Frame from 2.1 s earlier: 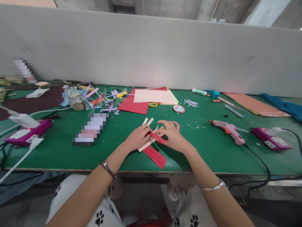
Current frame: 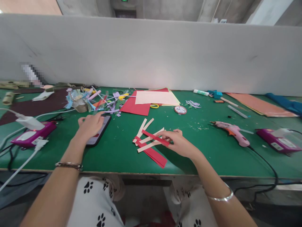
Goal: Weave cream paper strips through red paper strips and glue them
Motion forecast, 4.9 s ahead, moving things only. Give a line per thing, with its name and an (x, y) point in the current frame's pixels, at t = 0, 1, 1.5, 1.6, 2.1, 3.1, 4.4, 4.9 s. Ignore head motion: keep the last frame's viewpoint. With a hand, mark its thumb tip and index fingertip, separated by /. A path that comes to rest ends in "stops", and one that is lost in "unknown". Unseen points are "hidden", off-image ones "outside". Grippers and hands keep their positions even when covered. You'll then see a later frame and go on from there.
left hand: (104, 114)/(108, 115) (151, 150)/(155, 140) (153, 158)/(157, 141) (153, 159)/(157, 142) (153, 160)/(156, 142) (148, 156)/(155, 145) (147, 148)/(148, 131) (139, 137)/(142, 131)
right hand: (163, 141)/(155, 139) (161, 144)/(153, 135) (162, 145)/(153, 138) (164, 145)/(153, 140) (160, 143)/(154, 144) (150, 159)/(147, 163) (161, 144)/(156, 139) (158, 143)/(155, 145)

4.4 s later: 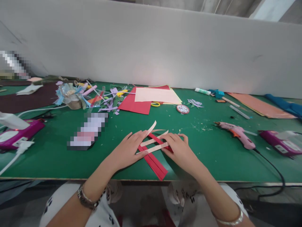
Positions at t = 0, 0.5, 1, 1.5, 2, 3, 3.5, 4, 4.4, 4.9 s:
red and cream paper weave: (149, 149) (148, 147) (148, 147) (149, 147) (155, 148) (153, 145) (154, 146) stops
red paper strip: (159, 141) (156, 138) (155, 137) (154, 136) (158, 135) (163, 138) (164, 142) (164, 144) (163, 144) (161, 146)
cream paper strip: (153, 149) (152, 150) (150, 150) (152, 151) (164, 147) (168, 134) (170, 135) (166, 144) stops
left hand: (149, 151)/(150, 132) (140, 138)/(143, 132) (139, 140)/(148, 133) (144, 143)/(149, 137) (148, 157)/(151, 143) (150, 154)/(151, 141) (149, 155)/(154, 143) (150, 154)/(154, 143) (149, 155)/(151, 143) (149, 156)/(151, 147)
right hand: (164, 146)/(159, 141) (161, 146)/(158, 148) (158, 145)/(154, 144) (159, 140)/(153, 139) (160, 137)/(150, 135) (148, 153)/(148, 141) (151, 156)/(150, 145) (154, 160)/(150, 148) stops

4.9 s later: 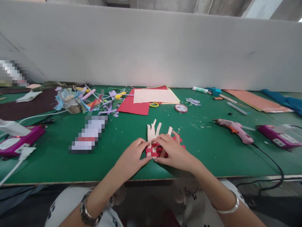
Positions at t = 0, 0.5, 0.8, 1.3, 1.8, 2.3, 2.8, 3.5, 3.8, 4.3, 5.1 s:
left hand: (150, 156)/(151, 147) (150, 157)/(153, 147) (151, 156)/(153, 148) (150, 157)/(151, 149) (151, 158)/(151, 148) (152, 157)/(150, 149) (149, 157)/(150, 150) (149, 156)/(150, 149) (144, 149)/(145, 140) (102, 121)/(103, 113) (162, 157)/(161, 139)
right hand: (154, 158)/(151, 146) (155, 153)/(154, 143) (157, 145)/(153, 142) (152, 138)/(152, 139) (151, 137)/(149, 137) (151, 133)/(151, 135) (151, 130)/(150, 130) (150, 126)/(148, 128) (154, 123)/(151, 118) (167, 134)/(164, 132) (165, 153)/(163, 139)

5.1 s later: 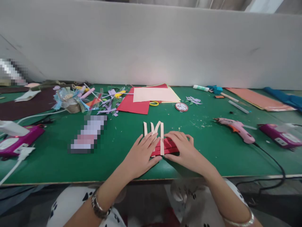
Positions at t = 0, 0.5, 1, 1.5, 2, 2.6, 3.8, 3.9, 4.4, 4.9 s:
red and cream paper weave: (157, 145) (158, 145) (157, 145) (156, 145) (153, 146) (153, 146) (152, 147) stops
cream paper strip: (162, 139) (162, 138) (162, 138) (162, 138) (159, 138) (159, 140) (157, 141) stops
left hand: (162, 157)/(160, 139) (164, 153)/(164, 139) (161, 152)/(160, 139) (156, 151)/(153, 135) (153, 152)/(152, 138) (152, 152)/(155, 140) (152, 151)/(152, 141) (152, 151)/(152, 140) (150, 153)/(150, 141) (150, 153)/(149, 137)

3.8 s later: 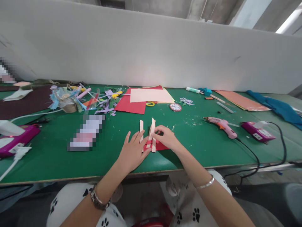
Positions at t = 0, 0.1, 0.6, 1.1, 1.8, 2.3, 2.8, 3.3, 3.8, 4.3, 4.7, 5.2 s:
left hand: (149, 147)/(149, 138) (149, 147)/(149, 138) (147, 149)/(147, 139) (148, 150)/(146, 135) (147, 148)/(146, 135) (145, 150)/(145, 136) (148, 153)/(144, 135) (147, 153)/(142, 134) (145, 153)/(141, 136) (143, 151)/(140, 132) (147, 157)/(135, 141) (147, 153)/(137, 136)
right hand: (152, 135)/(153, 136) (151, 134)/(153, 136) (151, 136)/(152, 139) (150, 138)/(149, 142) (145, 140)/(144, 142) (145, 138)/(147, 141) (144, 136)/(147, 140) (144, 136)/(147, 138) (143, 136)/(147, 138) (148, 133)/(147, 135) (146, 153)/(144, 143) (146, 153)/(144, 143)

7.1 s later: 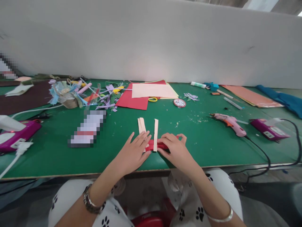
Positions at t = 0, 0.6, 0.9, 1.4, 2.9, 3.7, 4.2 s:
cream paper strip: (156, 135) (152, 135) (154, 135) (154, 132) (150, 132) stops
left hand: (151, 150)/(151, 137) (151, 150)/(152, 136) (151, 150)/(153, 137) (109, 118)/(109, 108) (155, 145)/(154, 133) (148, 146)/(147, 132) (151, 145)/(149, 132)
right hand: (159, 147)/(156, 145) (155, 144)/(154, 146) (155, 145)/(155, 147) (156, 144)/(153, 136) (159, 149)/(157, 135) (158, 147)/(154, 137) (155, 148)/(153, 137)

